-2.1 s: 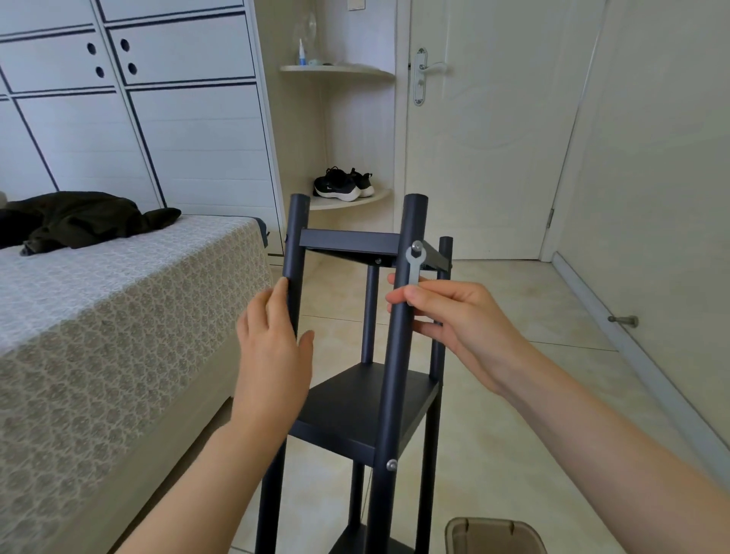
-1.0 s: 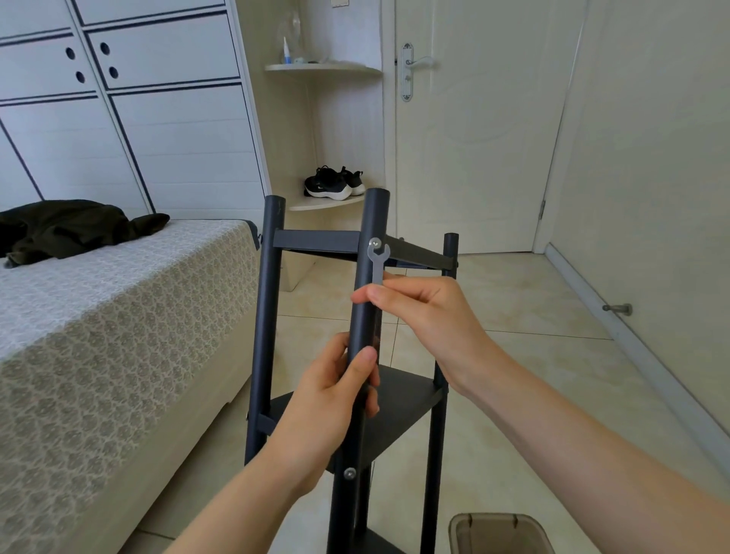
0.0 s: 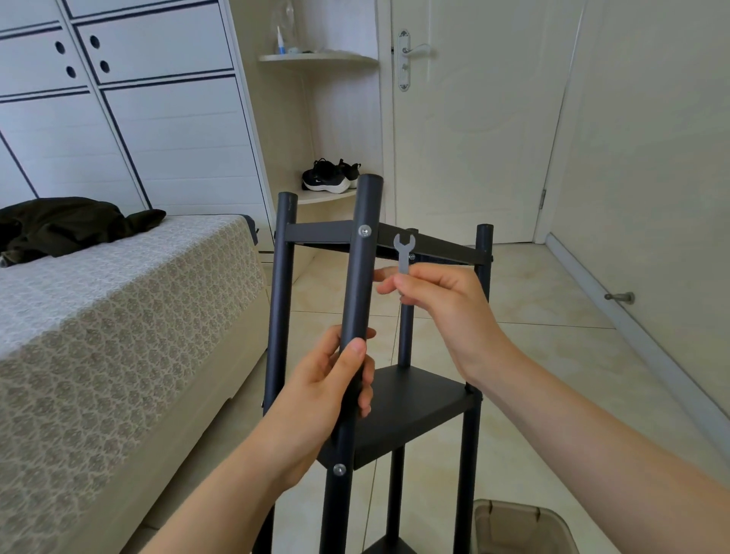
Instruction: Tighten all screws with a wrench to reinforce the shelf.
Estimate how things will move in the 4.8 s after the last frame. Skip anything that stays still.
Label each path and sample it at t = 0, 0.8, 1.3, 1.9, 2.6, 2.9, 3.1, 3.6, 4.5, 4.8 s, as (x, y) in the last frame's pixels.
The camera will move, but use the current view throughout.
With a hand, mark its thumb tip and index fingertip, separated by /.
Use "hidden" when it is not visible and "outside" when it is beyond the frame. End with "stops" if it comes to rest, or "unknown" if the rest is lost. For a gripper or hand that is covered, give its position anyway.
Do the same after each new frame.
black metal shelf rack: (386, 414) (375, 413) (361, 408) (356, 412) (351, 403) (357, 404) (358, 412) stops
small silver wrench: (404, 263) (371, 265) (347, 257) (341, 262) (345, 259) (344, 257) (343, 259) (335, 261) (338, 267) (338, 260)
left hand: (363, 343)/(385, 334) (350, 342)/(369, 339) (334, 339)/(357, 335) (337, 341)/(354, 340) (322, 340)/(342, 340) (319, 340)/(341, 339) (321, 346)/(342, 344) (321, 351)/(341, 350) stops
right hand: (392, 278)/(375, 289) (365, 275)/(351, 291) (337, 262)/(328, 285) (330, 269)/(320, 284) (339, 268)/(332, 287) (341, 267)/(333, 288) (338, 263)/(330, 287) (331, 264)/(326, 285) (336, 281)/(339, 305) (331, 267)/(322, 284)

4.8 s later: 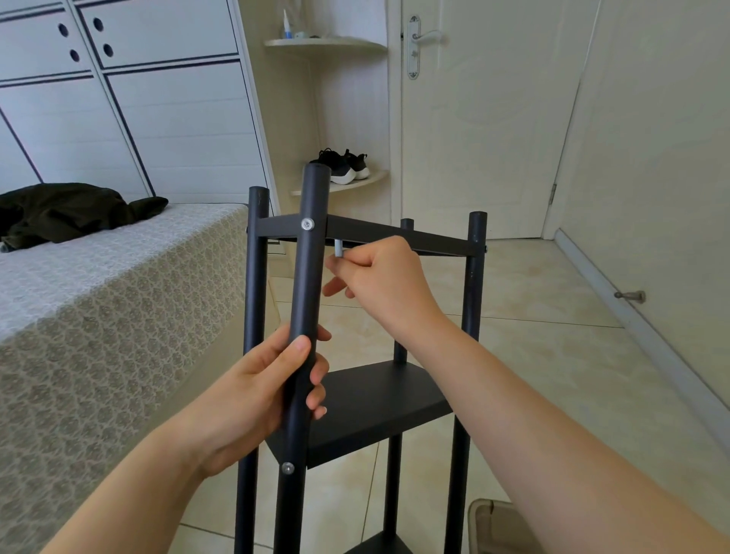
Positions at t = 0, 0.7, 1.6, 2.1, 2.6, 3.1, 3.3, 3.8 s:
black metal shelf rack: (354, 407) (352, 409) (354, 407) (356, 406) (358, 408) (352, 410) (357, 409) (369, 414)
small silver wrench: (339, 249) (335, 242) (347, 260) (339, 249) (338, 245) (342, 250) (362, 273) (456, 299)
left hand: (314, 340)/(335, 342) (316, 342)/(339, 342) (316, 343)/(340, 341) (321, 342)/(342, 341) (318, 344)/(341, 342) (318, 344)/(345, 339) (322, 344)/(346, 338) (325, 344)/(344, 329)
right hand: (331, 255)/(321, 274) (331, 246)/(331, 277) (342, 273)/(341, 294) (334, 257)/(327, 281) (334, 250)/(327, 277) (336, 259)/(329, 285) (354, 285)/(348, 301) (449, 309)/(443, 324)

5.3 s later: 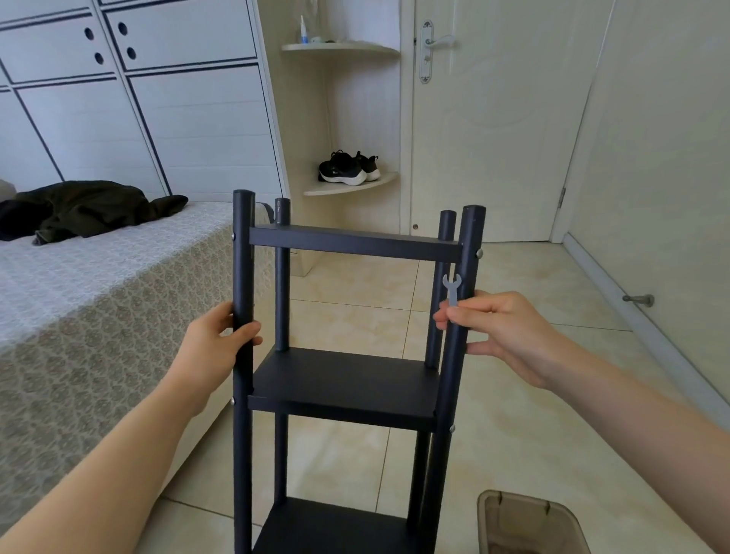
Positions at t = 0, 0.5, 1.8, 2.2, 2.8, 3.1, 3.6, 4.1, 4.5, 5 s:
black metal shelf rack: (348, 386) (360, 390) (342, 383) (412, 396) (401, 392) (390, 389) (373, 386) (372, 385) (370, 387) (375, 392)
small silver wrench: (453, 296) (450, 298) (424, 258) (422, 239) (421, 258) (388, 258) (365, 244) (355, 239) (345, 239) (353, 237)
left hand: (253, 321)/(256, 309) (260, 329)/(261, 320) (425, 334)/(427, 331) (423, 321)/(428, 322) (382, 311)/(398, 312) (360, 306)/(383, 311) (336, 308)/(359, 317) (335, 308)/(358, 317) (333, 310)/(356, 321) (338, 314)/(359, 329)
right hand: (444, 311)/(433, 317) (442, 314)/(431, 319) (415, 273)/(399, 274) (410, 255)/(390, 254) (420, 270)/(404, 285) (392, 267)/(375, 282) (366, 255)/(351, 267) (356, 246)/(344, 264) (341, 243)/(336, 266) (352, 242)/(344, 256)

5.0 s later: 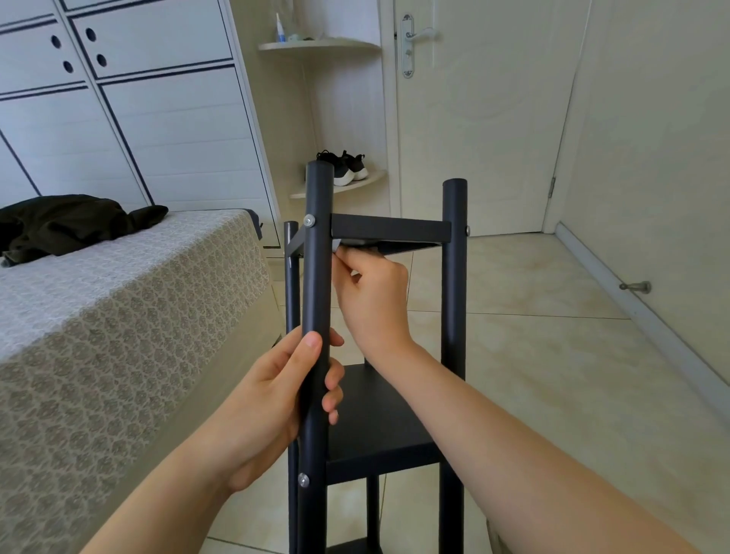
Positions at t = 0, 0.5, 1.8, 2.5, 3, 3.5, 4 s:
black metal shelf rack: (367, 420) (374, 422) (388, 421) (398, 420) (402, 419) (399, 421) (386, 420)
small silver wrench: (335, 246) (364, 257) (353, 246) (377, 255) (382, 249) (371, 248) (361, 242)
left hand: (320, 335)/(346, 348) (331, 335)/(353, 347) (340, 334)/(361, 351) (355, 336)/(370, 344) (359, 336)/(379, 345) (358, 333)/(377, 348) (348, 332)/(370, 346)
right hand: (335, 251)/(327, 266) (358, 268)/(349, 288) (351, 249)/(344, 272) (373, 264)/(368, 288) (375, 258)/(384, 291) (364, 254)/(360, 278) (357, 249)/(352, 269)

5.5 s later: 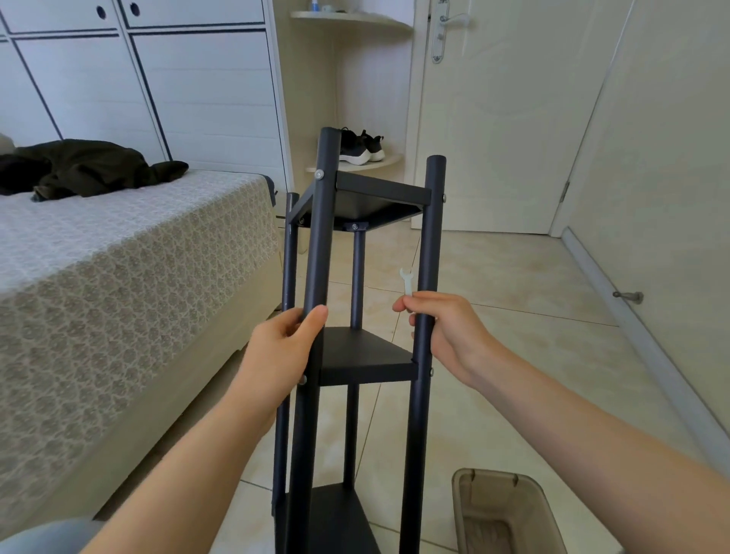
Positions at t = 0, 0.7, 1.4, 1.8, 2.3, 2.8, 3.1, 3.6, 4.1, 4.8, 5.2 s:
black metal shelf rack: (351, 356) (348, 355) (354, 340) (355, 335) (358, 335) (362, 332) (355, 332) stops
small silver wrench: (408, 288) (410, 282) (397, 360) (370, 372) (370, 367) (360, 356) (360, 353) (355, 350) (354, 346) (339, 344) (334, 341)
left hand: (319, 305)/(325, 314) (326, 413)/(316, 413) (346, 380)/(326, 359) (343, 373)/(328, 354) (350, 372)/(340, 351) (342, 367)/(336, 339) (336, 366)/(334, 341) (335, 368)/(324, 341) (334, 368)/(321, 341) (317, 368)/(311, 344) (314, 368)/(307, 346)
right hand: (399, 301)/(389, 310) (398, 296)/(388, 302) (390, 372)/(388, 386) (367, 385)/(360, 386) (369, 377)/(359, 384) (358, 365)/(353, 379) (359, 359)/(349, 364) (354, 358)/(345, 365) (352, 350)/(342, 363) (336, 349)/(331, 363) (332, 347)/(328, 352)

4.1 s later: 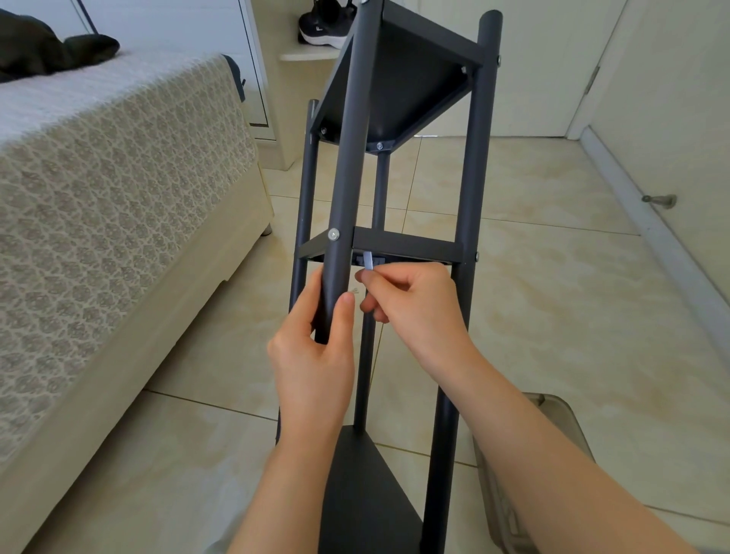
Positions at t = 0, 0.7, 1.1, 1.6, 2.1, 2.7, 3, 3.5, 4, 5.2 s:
small silver wrench: (368, 263) (347, 261) (340, 258) (349, 275) (355, 271) (349, 266) (341, 263) (342, 262) (356, 271) (342, 259)
left hand: (345, 293)/(323, 258) (321, 294)/(309, 263) (317, 295)/(304, 266) (321, 295)/(303, 265) (322, 300)/(306, 267) stops
right hand: (365, 269)/(353, 286) (344, 269)/(338, 287) (337, 267)/(332, 274) (344, 288)/(346, 313) (353, 282)/(345, 297) (343, 271)/(334, 287) (332, 269)/(328, 276) (338, 269)/(332, 280) (355, 279)/(347, 296) (338, 263)/(334, 275)

